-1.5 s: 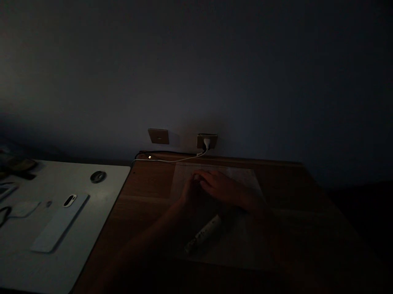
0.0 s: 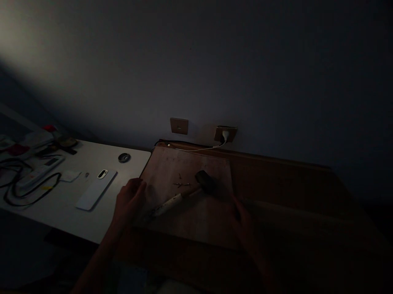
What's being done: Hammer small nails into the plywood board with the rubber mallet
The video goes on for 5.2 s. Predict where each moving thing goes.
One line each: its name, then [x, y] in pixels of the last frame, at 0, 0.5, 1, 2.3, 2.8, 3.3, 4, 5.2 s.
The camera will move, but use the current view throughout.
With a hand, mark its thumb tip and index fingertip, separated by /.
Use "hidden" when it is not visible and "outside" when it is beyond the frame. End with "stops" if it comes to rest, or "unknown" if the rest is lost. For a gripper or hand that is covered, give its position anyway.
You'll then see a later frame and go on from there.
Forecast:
plywood board: [188, 193] [180, 191] [224, 202] stops
rubber mallet: [185, 194] [185, 194] [185, 194] [193, 182] [165, 184] [172, 179] [176, 178] [180, 178]
left hand: [145, 184]/[143, 183] [139, 181]/[137, 181] [175, 196]/[180, 190] [187, 199]/[187, 194] [161, 199]/[159, 201] [168, 193]/[167, 194] [173, 190]/[172, 190] [177, 188]/[176, 186]
right hand: [229, 205]/[228, 195] [218, 204]/[217, 193] [274, 215]/[275, 210] [223, 200]/[213, 194] [210, 187]/[205, 189] [203, 167]/[198, 165] [203, 167]/[198, 165] [211, 170]/[205, 164]

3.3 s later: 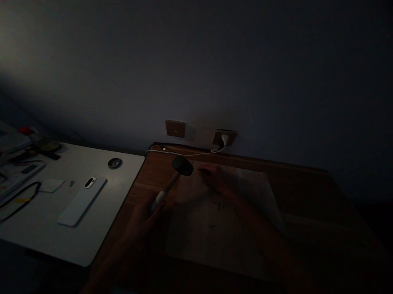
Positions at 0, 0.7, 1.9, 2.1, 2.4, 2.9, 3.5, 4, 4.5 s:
rubber mallet: [168, 188] [173, 186] [177, 185] [176, 184] [176, 184] [177, 185] [176, 185] [177, 186] [188, 183]
left hand: [164, 204]/[162, 205] [169, 200]/[167, 200] [173, 198]/[172, 194] [173, 198]/[172, 194] [173, 198]/[172, 193] [173, 198]/[173, 194] [173, 198]/[172, 193] [173, 198]/[173, 194] [177, 198]/[179, 186]
right hand: [200, 172]/[196, 171] [201, 173]/[196, 170] [210, 176]/[203, 169] [209, 178]/[201, 170] [207, 175]/[199, 169] [207, 176]/[199, 172] [207, 175]/[201, 173] [208, 175]/[202, 172] [214, 177]/[211, 170]

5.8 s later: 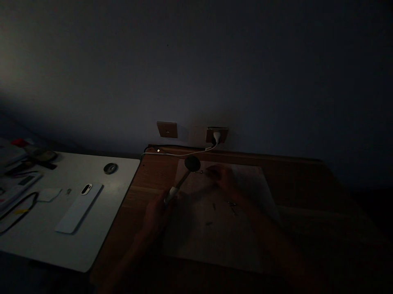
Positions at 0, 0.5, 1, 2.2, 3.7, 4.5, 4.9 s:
rubber mallet: [178, 185] [179, 186] [190, 183] [180, 189] [184, 184] [182, 185] [188, 183]
left hand: [172, 198]/[172, 191] [172, 199]/[172, 191] [179, 198]/[181, 188] [168, 205]/[170, 193] [179, 198]/[177, 190] [176, 201]/[176, 193] [184, 197]/[182, 189]
right hand: [207, 172]/[205, 171] [209, 174]/[205, 173] [212, 175]/[210, 164] [214, 174]/[208, 172] [228, 184]/[224, 182] [227, 177]/[214, 171] [222, 174]/[216, 167]

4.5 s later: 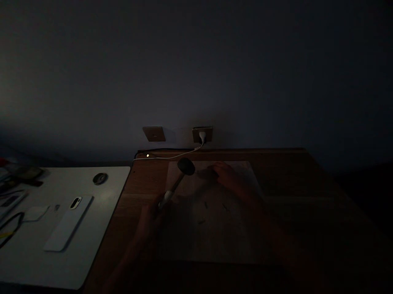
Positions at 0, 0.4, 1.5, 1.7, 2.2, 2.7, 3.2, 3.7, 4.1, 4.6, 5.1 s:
rubber mallet: [173, 188] [179, 185] [195, 181] [195, 181] [189, 181] [189, 184] [201, 181] [199, 180] stops
left hand: [168, 204]/[168, 196] [175, 199]/[174, 191] [188, 194]/[188, 188] [187, 194]/[187, 187] [183, 195]/[182, 188] [183, 198]/[183, 190] [194, 194]/[194, 186] [193, 192]/[193, 184] [189, 193]/[189, 185] [188, 193]/[188, 186] [192, 193]/[191, 185]
right hand: [218, 175]/[205, 170] [213, 173]/[206, 166] [226, 190]/[220, 186] [231, 207]/[218, 207] [226, 182]/[219, 180] [220, 174]/[215, 171] [222, 174]/[220, 163] [213, 205]/[202, 205] [208, 204]/[200, 207] [233, 172]/[226, 168] [228, 173]/[223, 169]

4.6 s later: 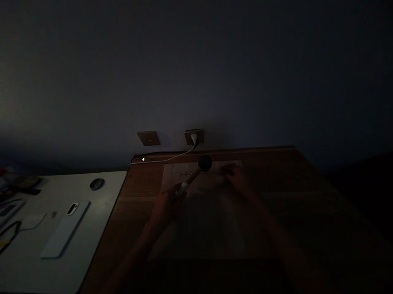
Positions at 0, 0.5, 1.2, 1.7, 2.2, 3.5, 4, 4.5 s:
rubber mallet: [189, 182] [191, 182] [202, 179] [203, 180] [197, 179] [202, 181] [213, 181] [213, 202]
left hand: [183, 194]/[183, 187] [186, 194]/[185, 186] [196, 191]/[196, 185] [197, 193]/[198, 186] [192, 191]/[191, 184] [197, 193]/[197, 186] [205, 192]/[207, 184] [193, 221]/[202, 204]
right hand: [226, 172]/[219, 169] [221, 173]/[216, 169] [221, 172]/[219, 168] [208, 214]/[201, 211] [209, 211]/[207, 216] [230, 172]/[226, 163] [241, 177]/[244, 166] [252, 197]/[253, 187]

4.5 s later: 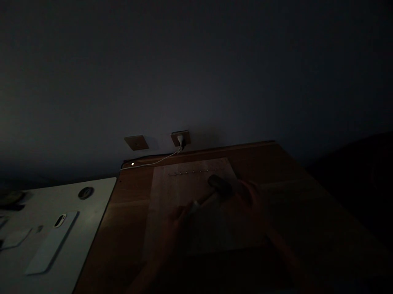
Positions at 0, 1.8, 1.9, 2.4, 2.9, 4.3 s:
plywood board: [198, 204] [247, 189] [228, 195] [201, 200] stops
rubber mallet: [203, 200] [212, 203] stops
left hand: [183, 221]/[192, 203] [209, 218]/[216, 205] [188, 220]/[196, 206] [165, 189]/[169, 185] [168, 164]/[170, 165] [186, 174]/[187, 173]

